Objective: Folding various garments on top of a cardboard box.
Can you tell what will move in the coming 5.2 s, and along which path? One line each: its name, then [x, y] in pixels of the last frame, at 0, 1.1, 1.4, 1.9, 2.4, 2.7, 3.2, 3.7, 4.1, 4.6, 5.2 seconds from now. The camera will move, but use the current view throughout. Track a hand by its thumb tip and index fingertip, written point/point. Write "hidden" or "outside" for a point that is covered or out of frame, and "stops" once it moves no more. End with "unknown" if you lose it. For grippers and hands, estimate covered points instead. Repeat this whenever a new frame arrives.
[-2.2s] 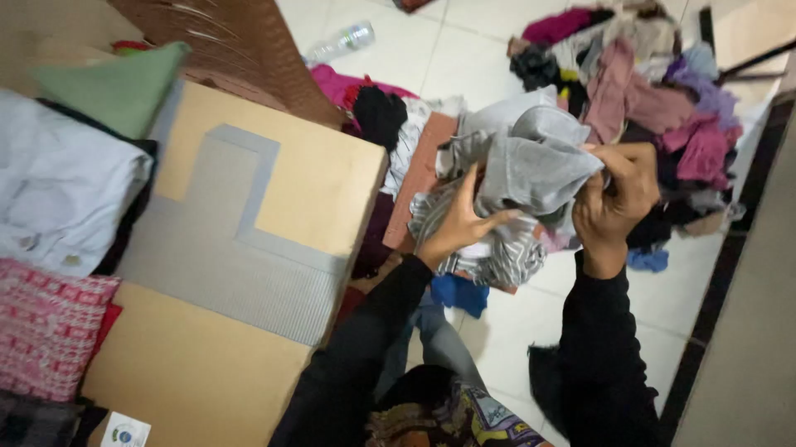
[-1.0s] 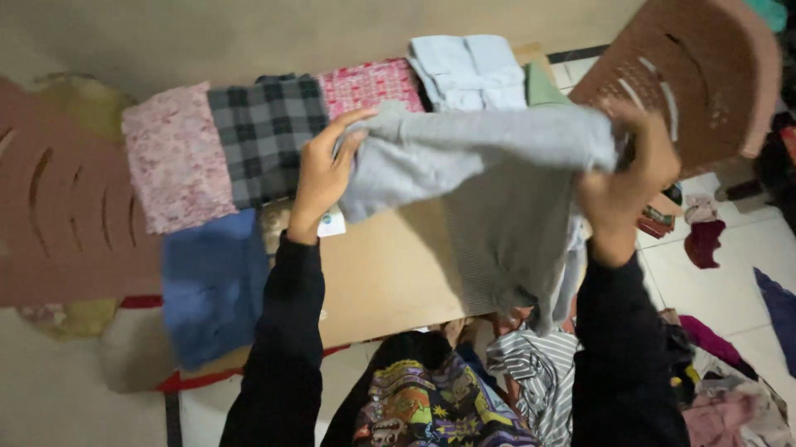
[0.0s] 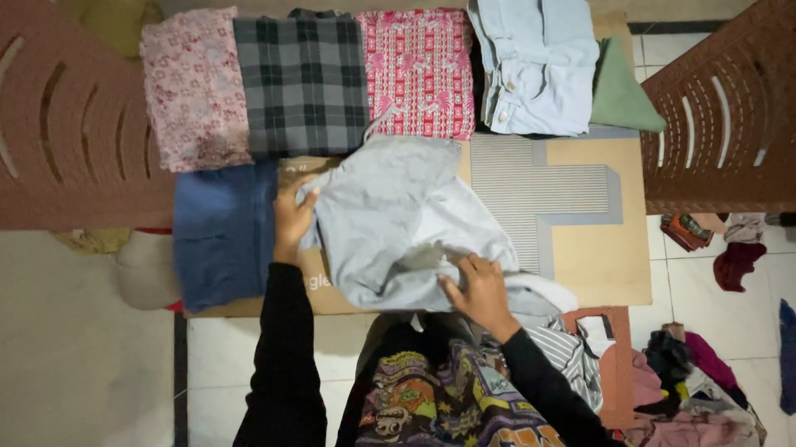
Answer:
light grey zip-up hoodie: [417, 230] [409, 230] [420, 211] [413, 216] [414, 221] [425, 229] [421, 225] [403, 211] stops
left hand: [318, 190]/[313, 177] [257, 248]/[274, 236] [306, 275]/[309, 269] [398, 263]/[390, 239] [408, 227]/[407, 214] [445, 166]/[443, 146] [447, 161]/[431, 158] [407, 119]/[411, 114] [430, 120]/[435, 119] [427, 131]/[432, 120] [423, 134]/[430, 130]
right hand: [442, 279]/[454, 262] [539, 259]/[542, 233] [574, 177]/[577, 164] [566, 190]/[576, 166] [500, 247]/[514, 200] [556, 232]/[562, 222] [601, 148]/[594, 147] [487, 130]/[489, 132] [447, 127]/[452, 121] [448, 140]/[451, 131] [449, 144]/[451, 140]

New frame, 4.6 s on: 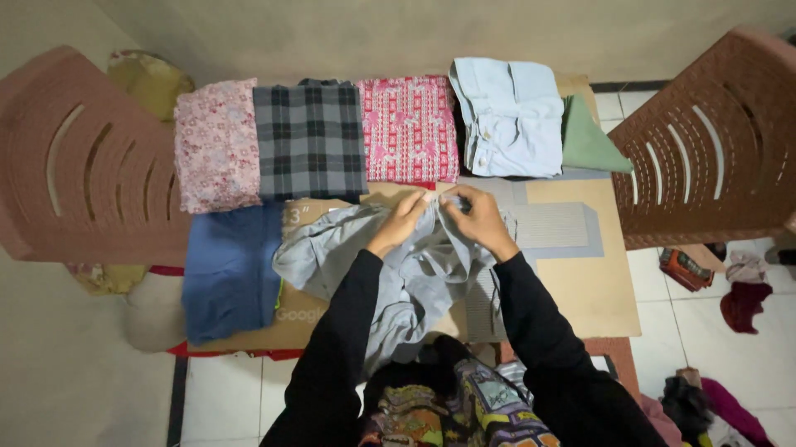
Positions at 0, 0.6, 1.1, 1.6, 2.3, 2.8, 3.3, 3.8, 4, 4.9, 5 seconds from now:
light grey zip-up hoodie: [408, 267] [408, 267] [404, 275] [405, 276] [403, 280] stops
left hand: [425, 201]/[428, 193] [422, 199]/[428, 198] [434, 216]/[431, 212] [419, 206]/[421, 200] [423, 211]/[424, 207] stops
right hand: [444, 202]/[445, 195] [445, 205]/[446, 202] [437, 209]/[440, 199] [438, 215]/[443, 211] [435, 218]/[441, 211] [433, 218]/[440, 213] [433, 228]/[439, 218] [432, 229]/[439, 209] [432, 229]/[440, 209] stops

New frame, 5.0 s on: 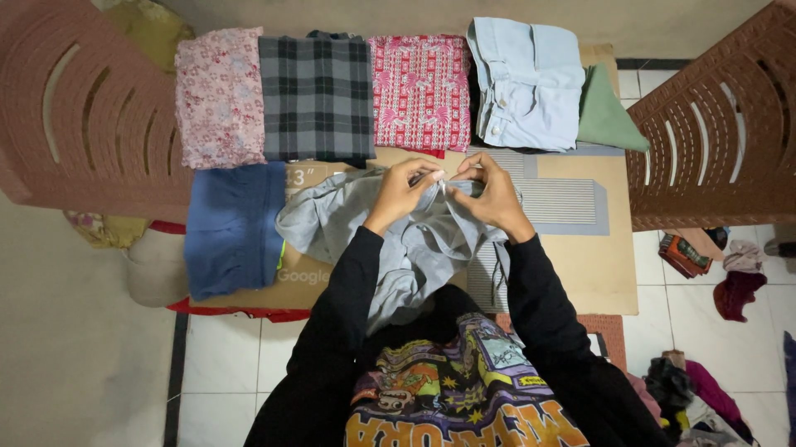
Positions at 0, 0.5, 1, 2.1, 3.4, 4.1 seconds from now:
right hand: [451, 191]/[464, 171] [449, 191]/[462, 169] [447, 195]/[458, 171] [453, 179]/[455, 173] [452, 174]/[453, 171] [442, 180]/[449, 184]

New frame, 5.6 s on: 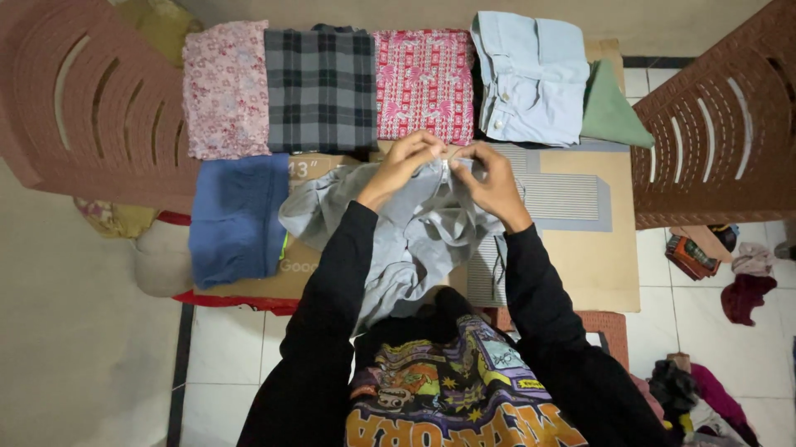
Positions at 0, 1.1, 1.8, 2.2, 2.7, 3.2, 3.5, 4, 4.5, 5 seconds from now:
light grey zip-up hoodie: [414, 233] [419, 239] [420, 236] [421, 237] [421, 234] [421, 232] [421, 234] [426, 236] [433, 245] [428, 236]
left hand: [438, 151]/[442, 149] [448, 163]/[446, 159] [453, 161]/[444, 163] [445, 170]/[441, 164] [444, 163]/[443, 158] [445, 157]/[445, 154] [433, 151]/[446, 155] [441, 183]/[441, 174] [441, 198]/[444, 183] [439, 180]/[434, 173]
right hand: [454, 164]/[457, 158] [446, 172]/[445, 176] [443, 178]/[443, 192] [446, 182]/[445, 184] [445, 184]/[442, 186] [452, 180]/[446, 182] [446, 181]/[447, 185] [443, 191]/[442, 188] [441, 201]/[438, 196] [448, 196]/[439, 193]

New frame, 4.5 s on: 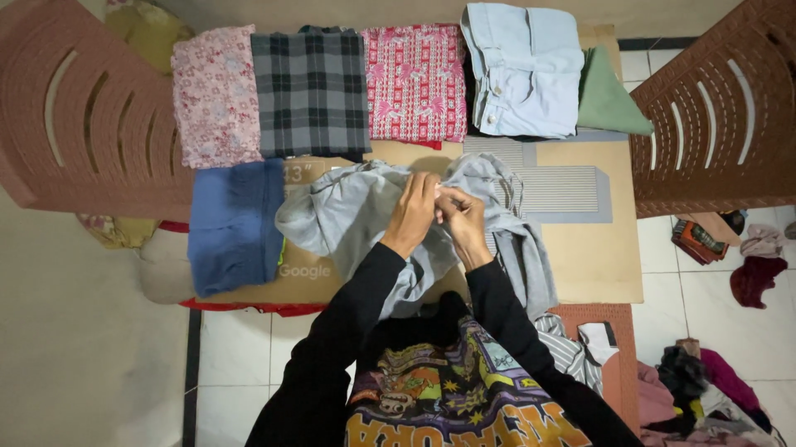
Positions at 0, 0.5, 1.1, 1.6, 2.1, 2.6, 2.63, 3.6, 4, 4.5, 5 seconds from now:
light grey zip-up hoodie: [429, 242] [424, 232] [418, 233] [422, 235] [421, 236] [418, 237] [418, 237] [427, 245] [425, 249] [414, 234] [408, 230]
left hand: [435, 195]/[437, 180] [432, 176]/[427, 169] [439, 179]/[436, 171] [432, 178]/[424, 181] [428, 182]/[421, 183] [428, 183]/[422, 189] [428, 183]/[420, 188] [425, 200]/[424, 188] [429, 204]/[427, 194] [419, 139]/[410, 141] [387, 125]/[399, 138]
right hand: [436, 196]/[433, 192] [443, 191]/[434, 188] [439, 189]/[437, 187] [436, 192]/[445, 191] [436, 200]/[441, 199] [435, 196]/[431, 195] [433, 196]/[430, 196] [430, 200]/[428, 197] [440, 203]/[435, 203] [449, 208]/[445, 208] [450, 225]/[448, 223]

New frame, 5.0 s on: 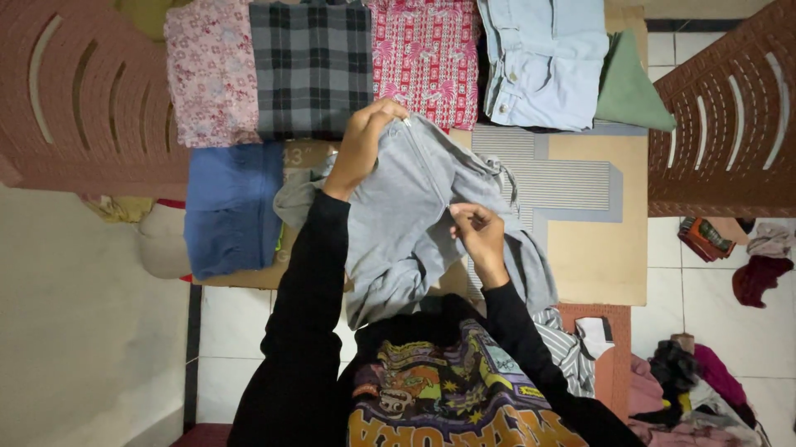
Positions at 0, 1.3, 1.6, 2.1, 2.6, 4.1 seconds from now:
light grey zip-up hoodie: [410, 217] [386, 201] [412, 195] [417, 185] [430, 183] [432, 192]
left hand: [392, 105]/[405, 119] [272, 104]/[262, 106] [252, 140]/[241, 137] [299, 161]/[284, 149] [281, 163]/[265, 153] [315, 185]/[321, 188]
right hand: [455, 211]/[452, 209] [474, 255]/[478, 229] [623, 190]/[628, 163] [469, 244]/[495, 247] [584, 184]/[601, 175] [429, 214]/[436, 213]

